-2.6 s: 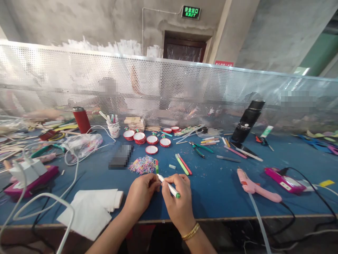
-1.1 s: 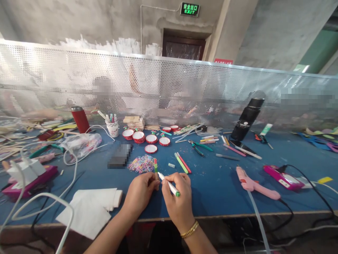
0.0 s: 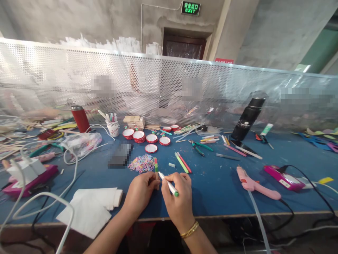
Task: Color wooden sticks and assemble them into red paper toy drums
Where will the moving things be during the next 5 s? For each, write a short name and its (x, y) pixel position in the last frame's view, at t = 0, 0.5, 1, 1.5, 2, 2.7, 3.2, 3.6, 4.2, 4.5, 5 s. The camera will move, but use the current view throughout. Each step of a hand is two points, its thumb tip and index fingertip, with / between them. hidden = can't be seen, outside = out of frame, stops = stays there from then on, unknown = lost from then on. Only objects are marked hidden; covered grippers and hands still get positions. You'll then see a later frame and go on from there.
right hand: (166, 180)/(165, 184) (164, 180)/(164, 183) (164, 181)/(163, 183) (164, 181)/(163, 183) (165, 180)/(163, 182) (165, 179)/(165, 181) (166, 178)/(164, 180) (165, 179)/(164, 180) (165, 180)/(165, 182) (166, 178)/(167, 182) (169, 177)/(166, 174)

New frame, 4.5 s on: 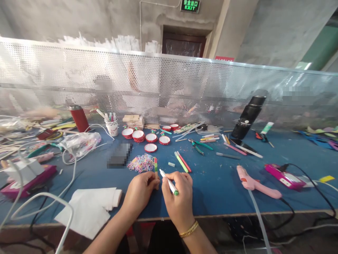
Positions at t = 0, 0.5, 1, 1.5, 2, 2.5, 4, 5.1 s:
left hand: (157, 180)/(154, 187) (157, 178)/(155, 187) (158, 178)/(156, 187) (156, 178)/(154, 186) (154, 179)/(154, 188) (154, 181)/(155, 188) (156, 183)/(155, 176) unknown
right hand: (165, 178)/(166, 181) (168, 177)/(165, 174) (168, 178)/(168, 182) (166, 179)/(166, 182) (166, 182)/(165, 184) (167, 181)/(164, 182) (161, 178)/(163, 174) (162, 179)/(164, 177)

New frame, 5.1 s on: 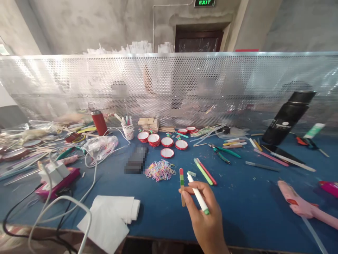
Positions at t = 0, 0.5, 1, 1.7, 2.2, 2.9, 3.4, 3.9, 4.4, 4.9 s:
white marker with green end: (198, 193) (197, 195) (197, 192) (195, 193) (200, 199) (193, 202) stops
wooden stick with red and green stripes: (182, 186) (182, 186) (182, 181) (177, 186) (177, 185) (175, 183) stops
right hand: (185, 193)/(187, 189) (184, 193)/(187, 190) (186, 190)/(188, 186) (181, 190)/(185, 190) (197, 195)/(189, 183) (190, 197)/(189, 201) stops

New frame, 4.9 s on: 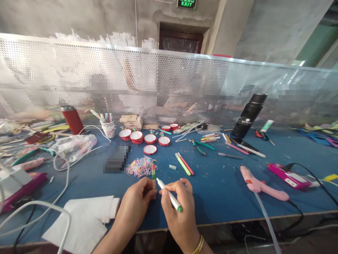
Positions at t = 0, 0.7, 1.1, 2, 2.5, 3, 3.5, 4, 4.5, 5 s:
white marker with green end: (170, 195) (168, 195) (168, 195) (170, 193) (167, 194) (167, 194) (172, 191) (171, 187) (164, 184) (158, 186)
wooden stick with red and green stripes: (154, 179) (154, 178) (154, 178) (154, 179) (154, 178) (154, 178) (156, 170) (152, 172) (151, 174) (150, 170)
left hand: (154, 190)/(152, 195) (154, 190)/(153, 194) (154, 190)/(153, 194) (153, 190)/(150, 195) (154, 190)/(152, 194) (154, 190)/(152, 194) (152, 183)/(151, 186) (157, 181)/(152, 182) (151, 183)/(151, 185) (151, 182)/(149, 187)
right hand: (166, 191)/(166, 195) (165, 191)/(164, 195) (165, 191)/(164, 194) (167, 190)/(166, 193) (165, 190)/(164, 194) (165, 190)/(164, 194) (169, 187)/(168, 188) (167, 184)/(164, 179) (162, 183)/(158, 176) (157, 184)/(155, 182)

